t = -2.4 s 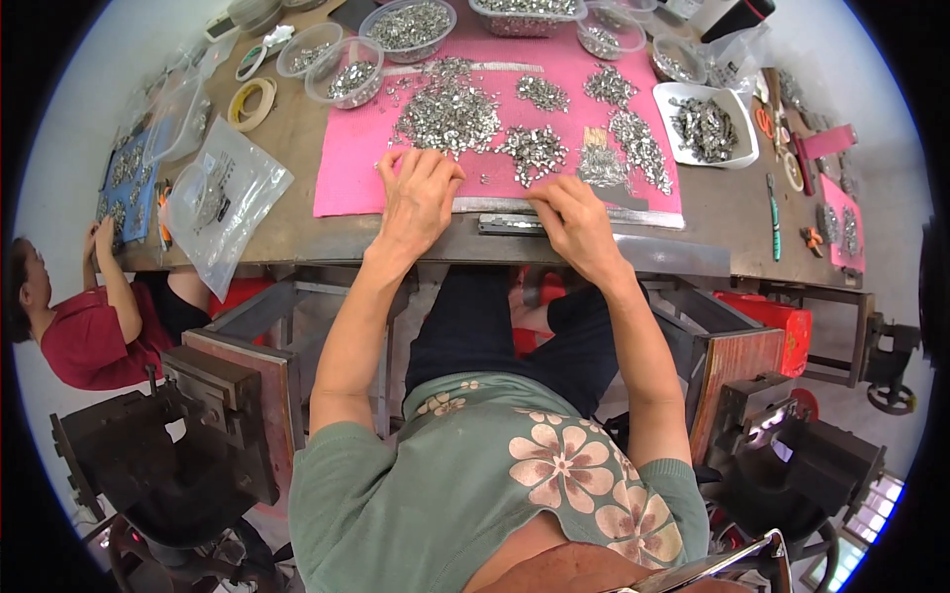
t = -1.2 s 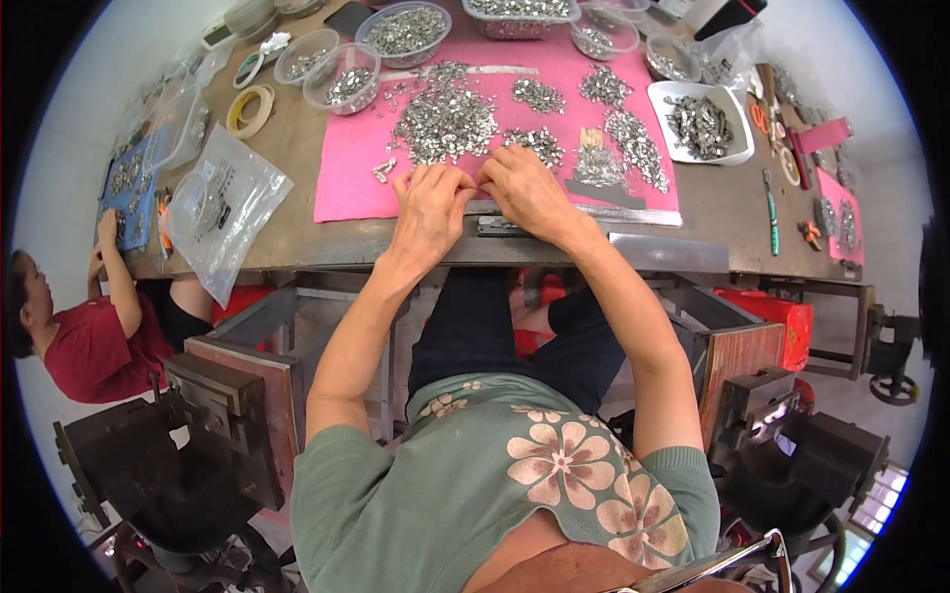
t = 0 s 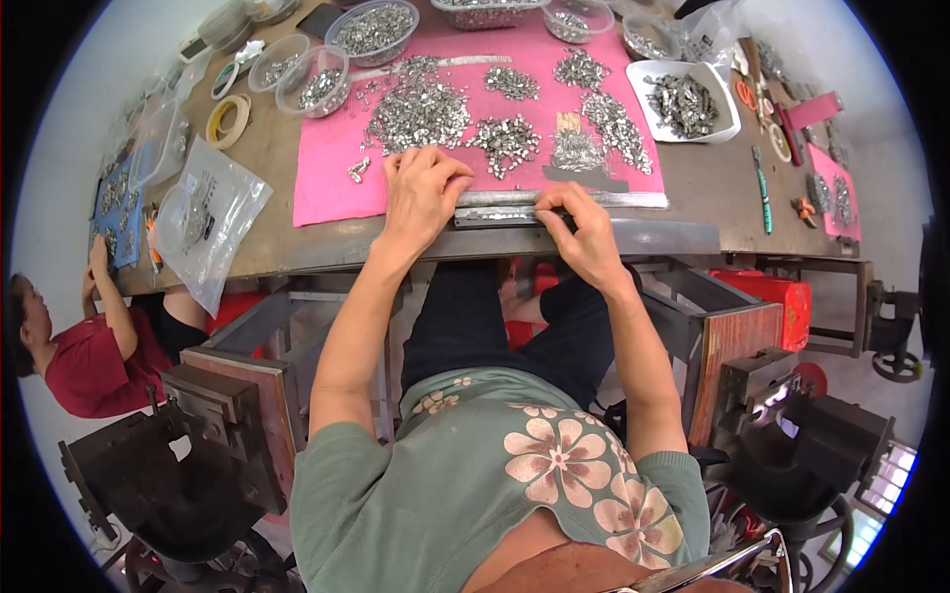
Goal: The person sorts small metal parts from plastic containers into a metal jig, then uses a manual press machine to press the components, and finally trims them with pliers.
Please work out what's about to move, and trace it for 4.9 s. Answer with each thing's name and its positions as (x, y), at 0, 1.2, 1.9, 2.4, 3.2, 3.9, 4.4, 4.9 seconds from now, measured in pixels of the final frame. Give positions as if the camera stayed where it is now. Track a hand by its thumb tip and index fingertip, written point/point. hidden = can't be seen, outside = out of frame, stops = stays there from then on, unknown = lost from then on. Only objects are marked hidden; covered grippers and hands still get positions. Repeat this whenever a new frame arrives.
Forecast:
hinged metal jig: (505, 218) (505, 218) (505, 218) (525, 215) (753, 382) (762, 397) stops
left hand: (466, 180)/(465, 170) (496, 183)/(494, 181) (520, 215)/(520, 208) (496, 232)/(492, 197) (740, 336)/(757, 328) (741, 403)/(762, 374) (725, 421)/(766, 383) (731, 415)/(768, 381)
right hand: (543, 211)/(546, 206) (574, 199)/(569, 190) (573, 196)/(568, 188) (565, 219)/(568, 190) (724, 416)/(748, 417) outside outside (745, 591)/outside

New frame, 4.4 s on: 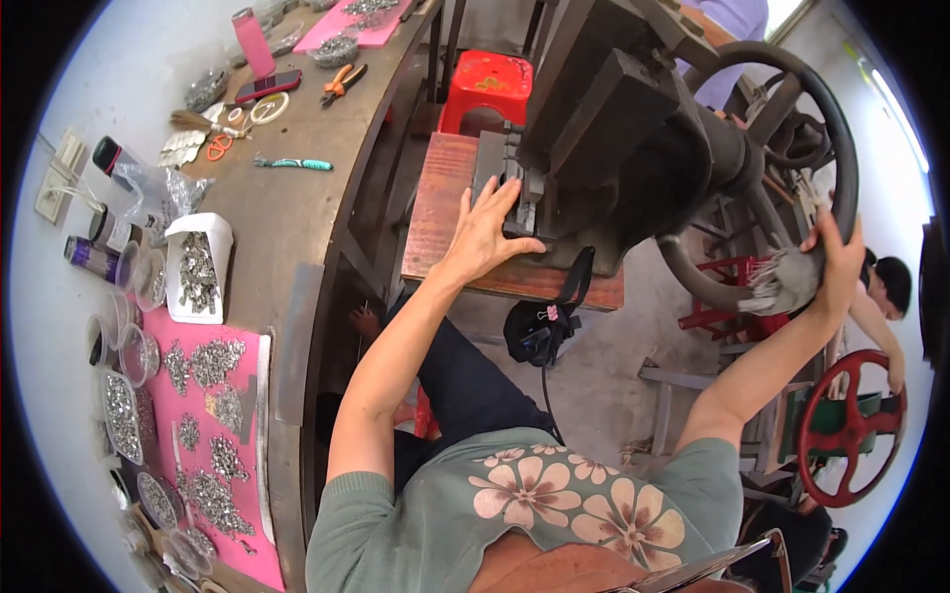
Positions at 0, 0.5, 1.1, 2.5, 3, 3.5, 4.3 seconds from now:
hinged metal jig: (522, 202) (521, 192) (526, 192) (275, 446) (273, 434) (275, 454) (277, 451)
left hand: (539, 251)/(512, 179) (538, 237)/(513, 172) (527, 234)/(507, 172) (290, 463)/(270, 460) (286, 448)/(267, 443) (294, 537)/(287, 524) (289, 466)/(257, 468)
right hand: (821, 205)/(822, 203) (790, 243)/(801, 246) (800, 235)/(822, 236) (293, 401)/(268, 407) (297, 420)/(257, 403) (291, 421)/(264, 403) (280, 408)/(266, 414)

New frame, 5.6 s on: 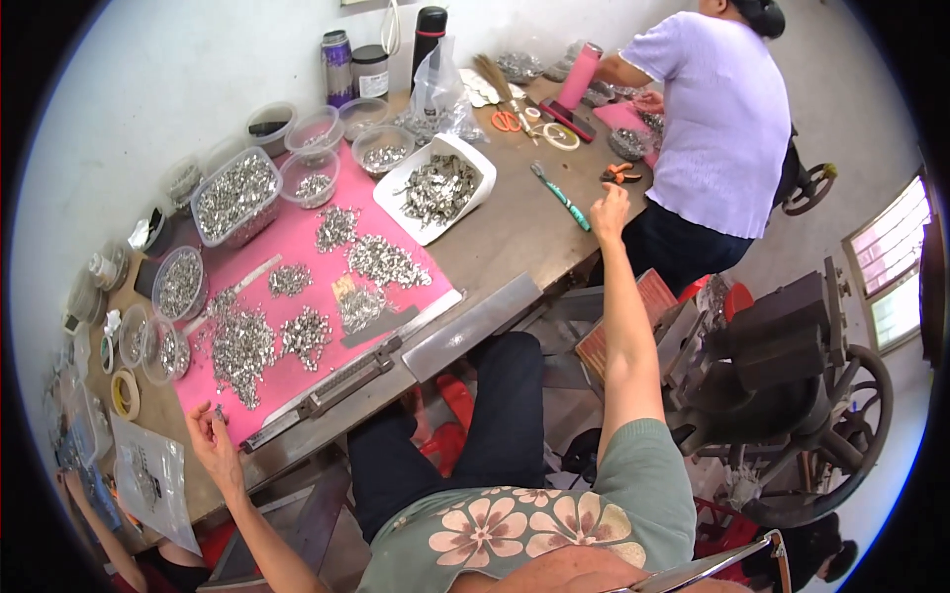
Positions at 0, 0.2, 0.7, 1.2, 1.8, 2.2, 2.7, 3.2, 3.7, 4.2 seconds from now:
orange and black pliers: (619, 173) (616, 175) (632, 178) (598, 185) (369, 339) (299, 380) stops
small silver metal link piece: (220, 414) (240, 402) (289, 332) (279, 352) (281, 370) (281, 383) (278, 378) (281, 372) (280, 368) (279, 364)
left hand: (213, 412)/(210, 404) (236, 408)/(233, 396) (284, 337)/(289, 334) (272, 356)/(279, 344) (286, 376)/(282, 367) (288, 384)/(281, 373) (285, 379)/(282, 370) (288, 372)/(285, 363) (286, 370)/(284, 360) (283, 365)/(286, 356)
right hand: (601, 201)/(605, 184) (618, 195)/(624, 177) (639, 189)/(632, 171) (601, 198)/(609, 194) (433, 326)/(404, 323) (362, 355)/(335, 345) (362, 354)/(336, 343) (364, 352)/(342, 343) (376, 360)/(351, 349) (368, 357)/(342, 344)

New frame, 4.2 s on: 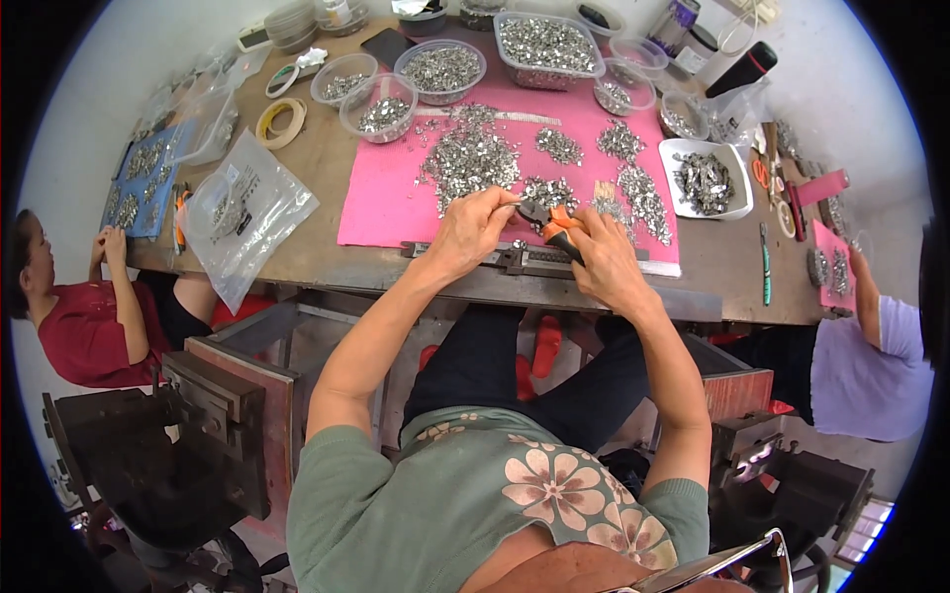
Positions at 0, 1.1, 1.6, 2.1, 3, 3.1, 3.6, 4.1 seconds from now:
orange and black pliers: (554, 225) (563, 220) (569, 221) (574, 230) (582, 16) (590, 31) (763, 254) (754, 280)
small silver metal link piece: (517, 203) (524, 205) (527, 200) (534, 209) (557, 219) (549, 225) (519, 241) (546, 279)
left hand: (509, 206)/(514, 202) (520, 207)/(521, 199) (524, 204)/(528, 205) (526, 212)/(531, 211) (549, 222)/(555, 215) (541, 225)/(547, 218) (511, 232)/(515, 226) (532, 278)/(537, 270)
right hand: (580, 258)/(570, 231) (592, 252)/(585, 233) (594, 257)/(575, 232) (600, 258)/(586, 239) (590, 49)/(589, 22) (596, 68)/(596, 46) (750, 268)/(758, 260) (549, 302)/(555, 264)

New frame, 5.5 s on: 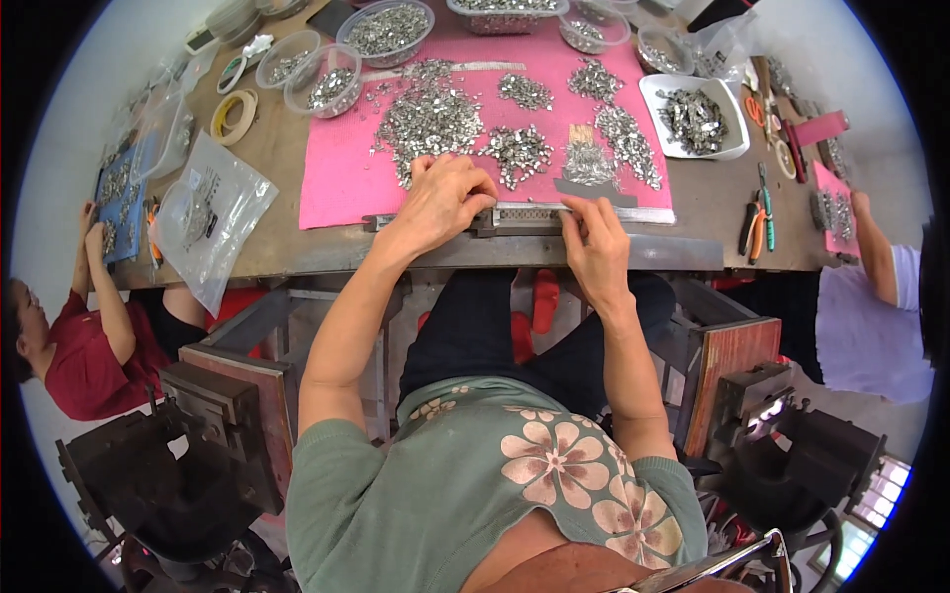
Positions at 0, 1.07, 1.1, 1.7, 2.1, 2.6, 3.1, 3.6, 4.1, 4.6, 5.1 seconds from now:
small silver metal link piece: hidden (547, 222) (549, 223) (558, 253) (551, 252) (567, 214) (559, 209) (553, 208) (555, 209) hidden hidden
left hand: (489, 201)/(486, 194) (538, 227)/(539, 218) (538, 228)/(538, 219) (545, 257)/(553, 249) (538, 256)/(536, 252) (552, 218)/(552, 209) (544, 210)/(550, 199) (539, 205)/(538, 196) (551, 217)/(538, 204) (513, 230)/(508, 223) (515, 229)/(511, 221)
right hand: (566, 213)/(569, 198) (551, 234)/(559, 213) (553, 234)/(562, 213) (561, 263)/(563, 243) (558, 260)/(558, 252) (576, 220)/(582, 210) (577, 218)/(579, 205) (572, 215)/(576, 205) (571, 217)/(576, 208) (486, 158)/(481, 153) (479, 156)/(478, 153)

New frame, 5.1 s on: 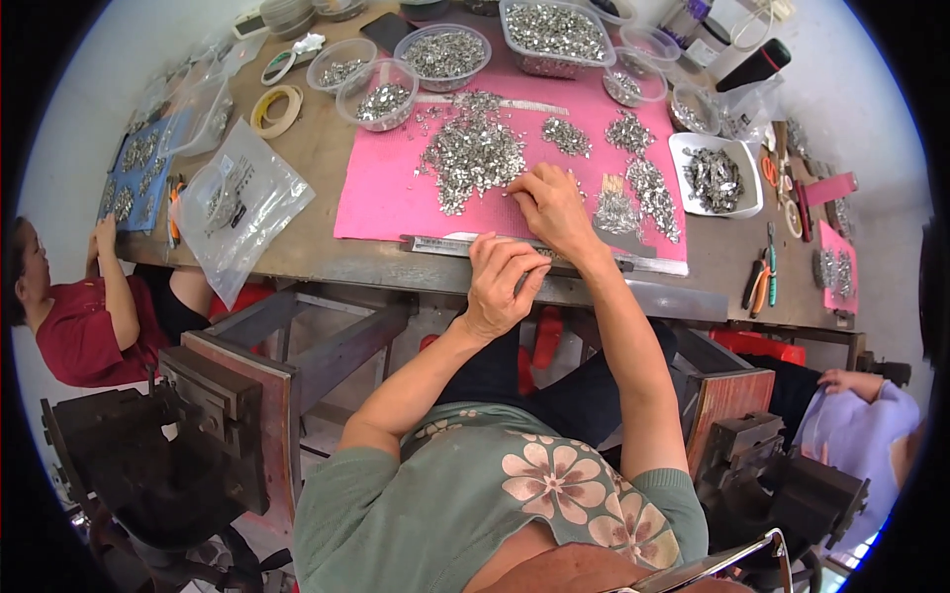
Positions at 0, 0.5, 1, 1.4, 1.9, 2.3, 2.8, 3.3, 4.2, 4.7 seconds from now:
left hand: (544, 267)/(542, 259) (537, 266)/(536, 260) (568, 256)/(573, 246) (568, 255)/(570, 248) (569, 257)/(572, 248) (569, 253)/(570, 250) (568, 252)/(568, 247) (569, 252)/(569, 243) (493, 222)/(496, 218) (692, 478)/(698, 479)
right hand: (516, 193)/(515, 189) (537, 194)/(543, 193) (580, 261)/(586, 259) (582, 260)/(588, 257) (587, 260)/(590, 251) (584, 265)/(588, 257) (589, 259)/(591, 253) (583, 258)/(588, 247) (604, 255)/(612, 255) (641, 344)/(651, 345)

